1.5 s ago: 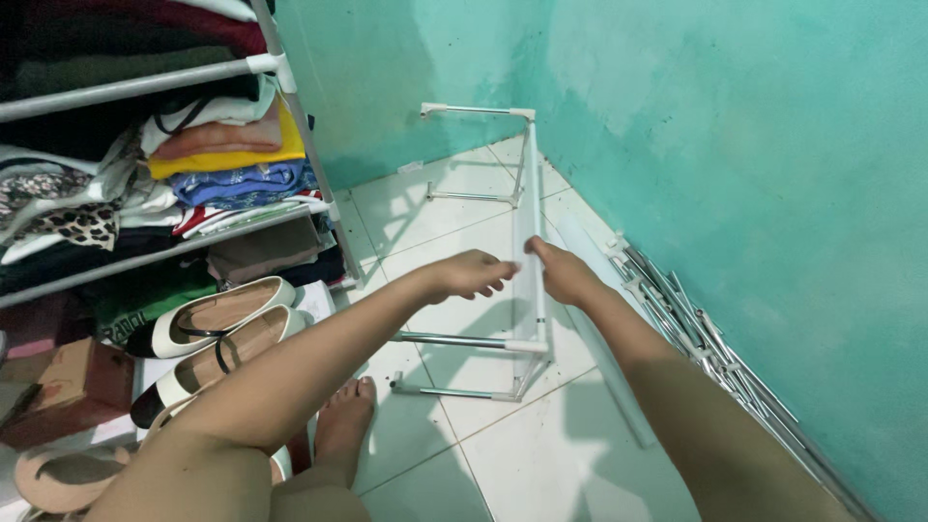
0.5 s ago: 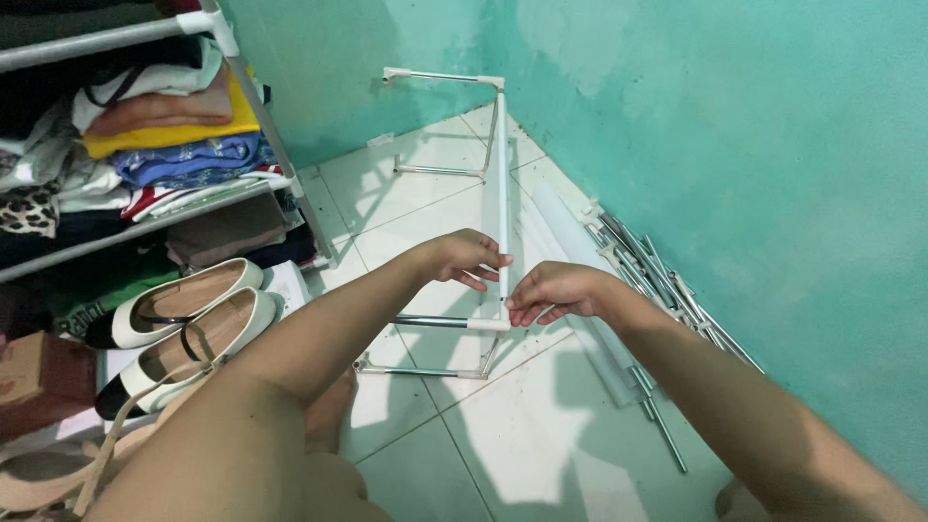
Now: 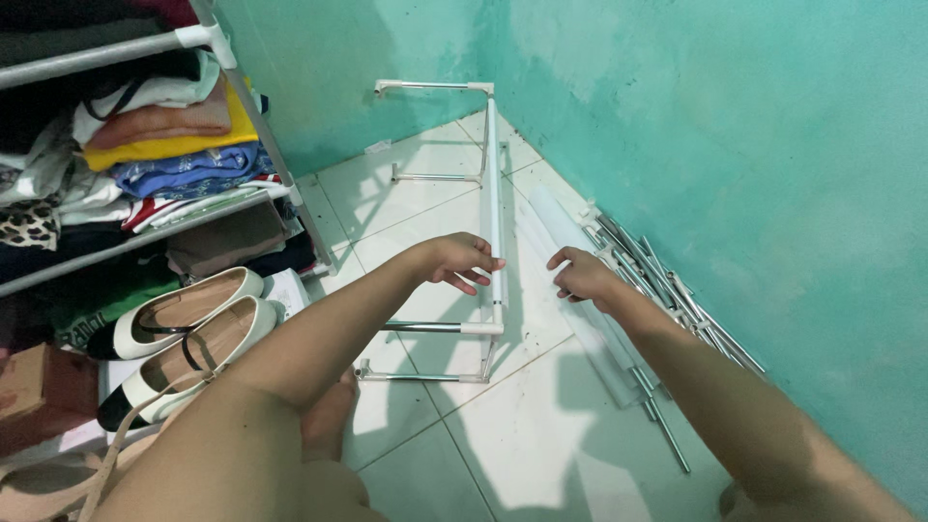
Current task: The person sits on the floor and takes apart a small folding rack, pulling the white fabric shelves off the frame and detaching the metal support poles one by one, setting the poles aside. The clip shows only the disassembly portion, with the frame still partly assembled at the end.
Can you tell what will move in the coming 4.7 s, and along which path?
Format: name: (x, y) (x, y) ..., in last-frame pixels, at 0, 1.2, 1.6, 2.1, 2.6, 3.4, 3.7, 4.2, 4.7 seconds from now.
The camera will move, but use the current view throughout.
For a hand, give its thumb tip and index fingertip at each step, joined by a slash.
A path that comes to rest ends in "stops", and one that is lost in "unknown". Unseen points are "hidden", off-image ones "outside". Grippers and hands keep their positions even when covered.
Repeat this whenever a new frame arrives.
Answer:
metal rack frame with white fabric shelf: (494, 220) (551, 141) (535, 28) (465, 181) (458, 205) (460, 219) (458, 220) (457, 227) (460, 230)
left hand: (505, 266)/(491, 267) (494, 150)/(508, 137) (429, 186)/(439, 157) (369, 119)/(375, 121) (304, 61)/(283, 33) (280, 47)/(290, 57) (274, 42)/(282, 56) (274, 45)/(283, 58) (291, 39)/(297, 61)
right hand: (556, 279)/(550, 271) (597, 189)/(610, 187) (608, 186)/(607, 163) (542, 213)/(541, 199) (632, 39)/(637, 25) (628, 46)/(632, 43) (635, 49)/(635, 52) (622, 71)/(633, 76) (635, 88)/(635, 58)

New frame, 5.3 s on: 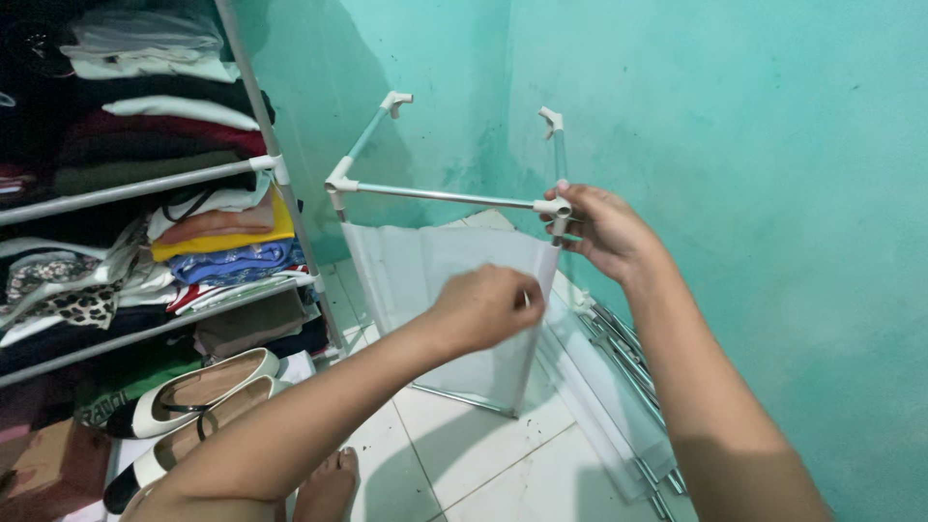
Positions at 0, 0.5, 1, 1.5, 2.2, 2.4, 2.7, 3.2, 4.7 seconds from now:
metal rack frame with white fabric shelf: (442, 290) (442, 321) (490, 243) (461, 269) (503, 326) (515, 347) (539, 362) (470, 348) (461, 323)
left hand: (533, 311)/(531, 308) (502, 194)/(481, 162) (436, 165)/(428, 117) (363, 121)/(358, 105) (350, 177)/(350, 177) (342, 204)/(342, 201) (366, 233)/(347, 220) (426, 279)/(420, 281) (455, 343)/(452, 375)
right hand: (563, 187)/(550, 200) (486, 220)/(467, 188) (417, 272)/(413, 225) (687, 188)/(705, 165) (748, 260)/(735, 265) (783, 215)/(767, 220) (753, 167)/(752, 163) (464, 259)/(469, 230) (546, 315)/(549, 305)

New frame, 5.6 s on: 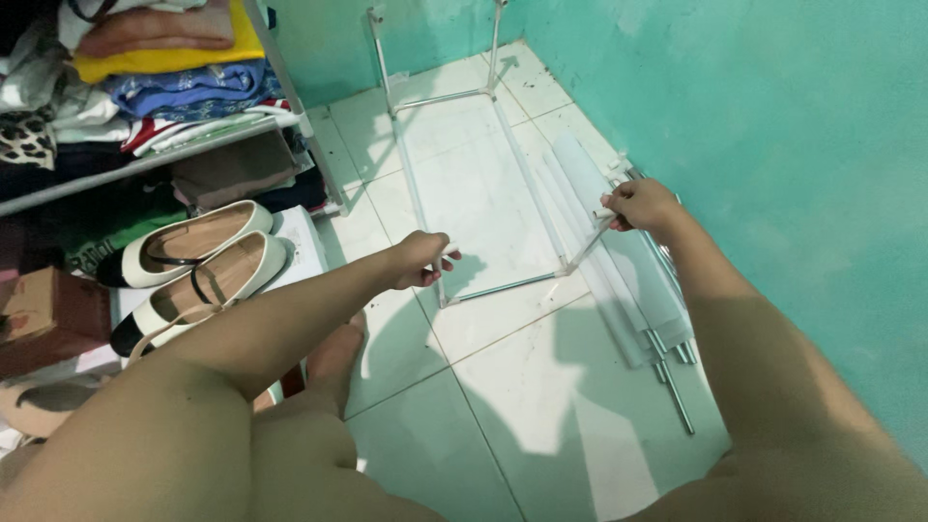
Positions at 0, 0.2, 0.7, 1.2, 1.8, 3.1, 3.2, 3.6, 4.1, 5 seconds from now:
short chrome pole: hidden hidden hidden hidden hidden (704, 63) (675, 45) (549, 184) (549, 198) (532, 212)
left hand: (445, 245)/(457, 260) (445, 242)/(456, 258) (450, 192)/(434, 207) (538, 233)/(534, 228) (532, 247)/(529, 247) (478, 192)/(480, 192) (464, 196)/(464, 196) (454, 181)/(457, 180) (448, 207)/(446, 242) (433, 211)/(451, 243)
right hand: (600, 198)/(605, 209) (600, 196)/(605, 209) (635, 200)/(624, 220) (703, 181)/(698, 187) (705, 248)/(706, 249) (674, 139)/(684, 142) (640, 129)/(641, 131) (494, 213)/(493, 211) (499, 215)/(498, 216) (490, 226)/(487, 227)

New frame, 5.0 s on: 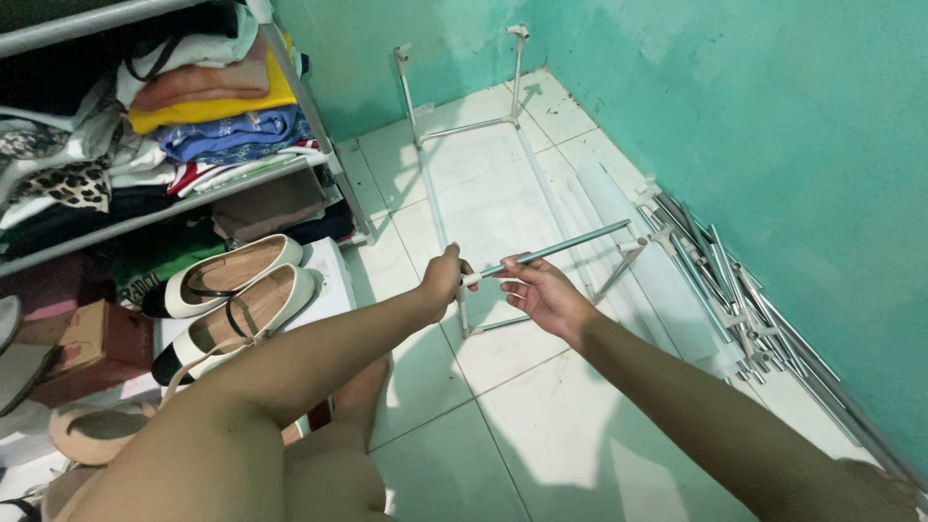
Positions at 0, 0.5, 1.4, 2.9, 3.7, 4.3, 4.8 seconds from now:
short chrome pole: (555, 248) (554, 246) (555, 243) (518, 248) (516, 252) (526, 252) (526, 252)
left hand: (454, 245)/(473, 277) (461, 245)/(474, 280) (467, 230)/(474, 273) (437, 220)/(442, 261) (435, 215)/(441, 261) (433, 213)/(426, 239) (446, 200)/(437, 207)
right hand: (512, 263)/(509, 263) (506, 292)/(505, 294) (583, 278)/(597, 277) (584, 245)/(585, 234) (578, 245)/(579, 248) (590, 231)/(578, 231) (624, 226)/(625, 243)

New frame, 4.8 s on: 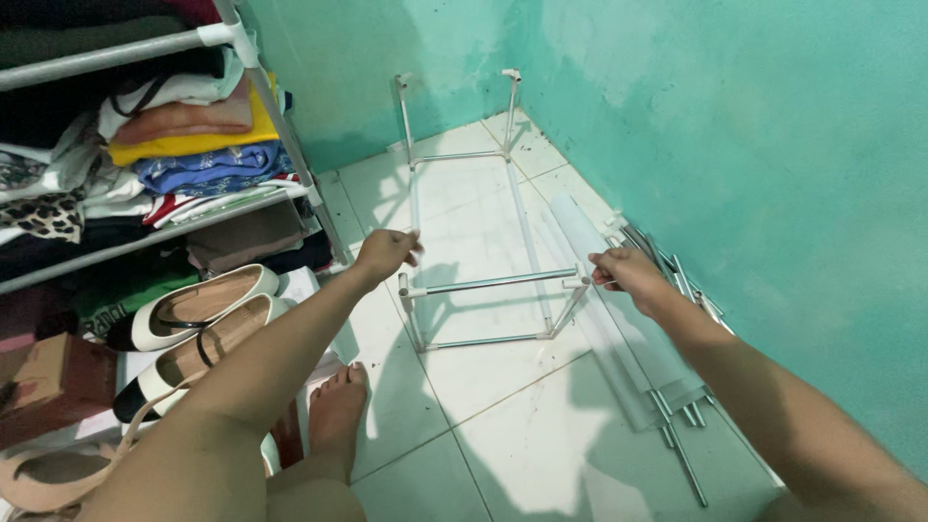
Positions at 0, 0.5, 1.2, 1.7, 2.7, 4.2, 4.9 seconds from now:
short chrome pole: (500, 281) (500, 281) (494, 291) (491, 290) (494, 293) (487, 297) (486, 297)
left hand: (423, 231)/(415, 237) (481, 246)/(486, 224) (543, 285)/(540, 285) (540, 288)/(537, 290) (545, 288)/(540, 290) (549, 292)/(540, 306) (340, 219)/(364, 229)
right hand: (592, 256)/(594, 272) (585, 248)/(568, 268) (580, 271)/(568, 283) (585, 263)/(573, 276) (591, 262)/(581, 276) (571, 227)/(547, 261) (662, 214)/(623, 239)

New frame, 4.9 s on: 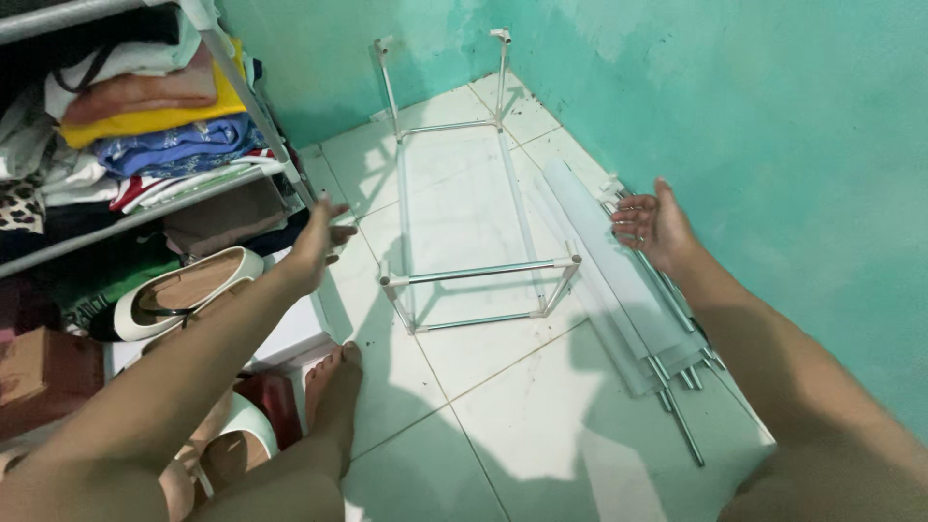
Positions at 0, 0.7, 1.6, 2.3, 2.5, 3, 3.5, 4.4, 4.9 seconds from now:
left hand: (324, 197)/(350, 206) (380, 223)/(413, 235) (382, 217)/(424, 230) (454, 246)/(457, 242) (514, 275)/(513, 248) (535, 270)/(524, 270) (541, 263)/(530, 267) (468, 273)/(469, 266) (431, 279)/(424, 269)
right hand: (659, 177)/(619, 204) (590, 191)/(557, 217) (575, 197)/(543, 225) (564, 223)/(557, 236) (565, 226)/(557, 249) (561, 226)/(556, 252) (564, 221)/(562, 249) stops

